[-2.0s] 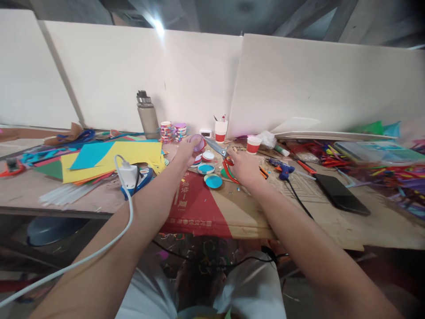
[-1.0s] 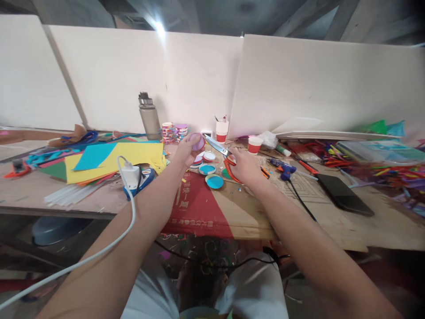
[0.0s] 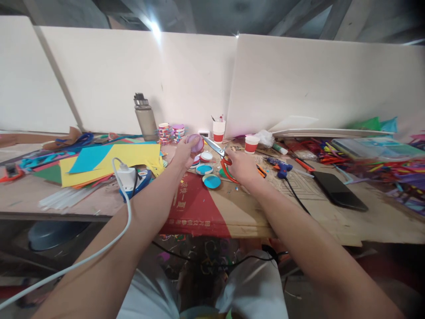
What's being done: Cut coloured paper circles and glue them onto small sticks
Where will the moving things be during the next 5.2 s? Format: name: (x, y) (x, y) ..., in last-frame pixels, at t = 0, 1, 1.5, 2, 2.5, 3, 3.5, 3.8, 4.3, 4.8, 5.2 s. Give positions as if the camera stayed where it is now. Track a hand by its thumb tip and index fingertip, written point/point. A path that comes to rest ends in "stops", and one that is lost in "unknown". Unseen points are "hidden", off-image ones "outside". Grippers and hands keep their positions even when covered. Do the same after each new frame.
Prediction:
scissors with red and yellow handles: (223, 155) (226, 154) (234, 152) (219, 182) (218, 192) stops
purple paper circle: (196, 144) (199, 142) (202, 149) (183, 142) (199, 147) (205, 149) (211, 157) (215, 161) (216, 157) (217, 156) (218, 151)
green paper circle: (223, 174) (223, 174) (223, 174) (223, 174) (223, 174) (227, 170) (229, 159) (229, 160) (230, 150) (223, 151) (228, 147)
left hand: (203, 136)/(196, 137) (204, 138)/(197, 135) (208, 141)/(203, 143) (183, 134)/(182, 132) (202, 140)/(200, 139) (206, 143)/(206, 141) (212, 158)/(212, 153) (215, 162)/(215, 157) (219, 156)/(214, 154) (222, 159)/(227, 146) (221, 157)/(227, 143)
right hand: (232, 162)/(225, 155) (227, 160)/(223, 149) (230, 155)/(231, 150) (223, 193)/(214, 182) (223, 175)/(220, 177) (225, 175)/(225, 165) (229, 156)/(226, 157) (230, 157)/(227, 157) (233, 154)/(231, 147) (220, 160)/(220, 152) (225, 155)/(229, 143)

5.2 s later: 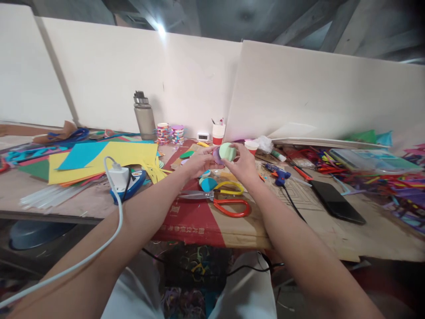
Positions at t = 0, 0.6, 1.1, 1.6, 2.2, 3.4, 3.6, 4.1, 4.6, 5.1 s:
purple paper circle: (217, 155) (219, 151) (218, 151) (221, 157) (217, 172) (217, 172) (217, 172) (223, 158) (230, 153) (228, 153)
green paper circle: (227, 152) (238, 145) (235, 147) (237, 146) (237, 147) (235, 170) (235, 171) (234, 176) stops
paper cup ring with blue circle: (205, 174) (205, 174) (205, 174) (205, 174) (205, 174) (205, 174) (200, 172) (201, 168) (217, 150) (218, 153)
left hand: (219, 161)/(226, 147) (217, 156)/(221, 144) (216, 157)/(220, 145) (220, 160)/(220, 152) (218, 166)/(218, 162) (202, 170)/(203, 169) (197, 174)/(199, 173) (196, 172)/(198, 172) (218, 158)/(214, 159) (221, 162)/(218, 161)
right hand: (224, 159)/(228, 147) (238, 143)/(235, 144) (239, 144)/(234, 147) (243, 140)/(235, 148) (241, 142)/(234, 148) (231, 173)/(234, 168) (227, 176)/(222, 172) (227, 160)/(228, 160) (237, 148)/(232, 150) (232, 150)/(234, 152)

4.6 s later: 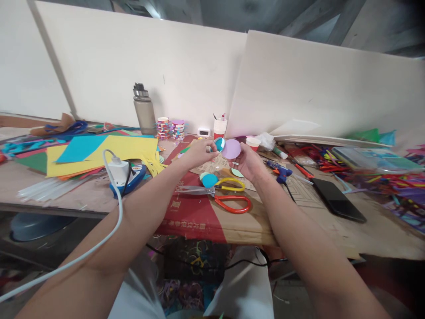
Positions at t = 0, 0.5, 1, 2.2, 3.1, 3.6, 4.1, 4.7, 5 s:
paper cup ring with blue circle: (219, 144) (220, 148) (222, 145) (227, 145) stops
left hand: (219, 153)/(215, 155) (222, 158)/(219, 157) (227, 154)/(225, 147) (230, 161)/(230, 137) (227, 157)/(230, 135) (228, 155)/(233, 143) (229, 154)/(234, 148) (228, 152)/(232, 135) (229, 154)/(232, 133)
right hand: (238, 144)/(234, 145) (234, 146)/(236, 148) (230, 150)/(235, 147) (222, 158)/(227, 139) (221, 156)/(226, 134) stops

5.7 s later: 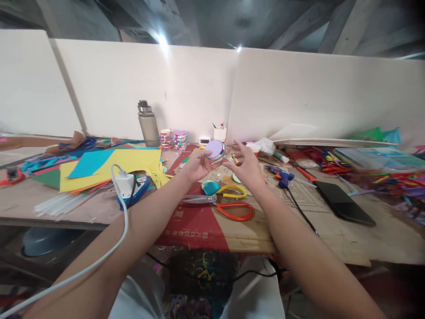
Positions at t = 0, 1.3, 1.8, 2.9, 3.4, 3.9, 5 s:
purple paper circle: (214, 149) (225, 154) (224, 153) (226, 153) (226, 154) (224, 157) (225, 160)
paper cup ring with blue circle: (216, 154) (225, 158) (226, 157) (222, 152) (222, 153) (224, 160) (222, 160)
left hand: (214, 154)/(221, 143) (223, 155)/(228, 146) (217, 149)/(230, 148) (225, 160)/(226, 139) (225, 160)/(226, 141) (226, 159)/(229, 153) (225, 164)/(229, 157)
right hand: (225, 162)/(233, 138) (221, 163)/(228, 144) (222, 162)/(228, 143) (221, 163)/(226, 141) (221, 164)/(226, 142) (219, 165)/(226, 149) (218, 169)/(225, 149)

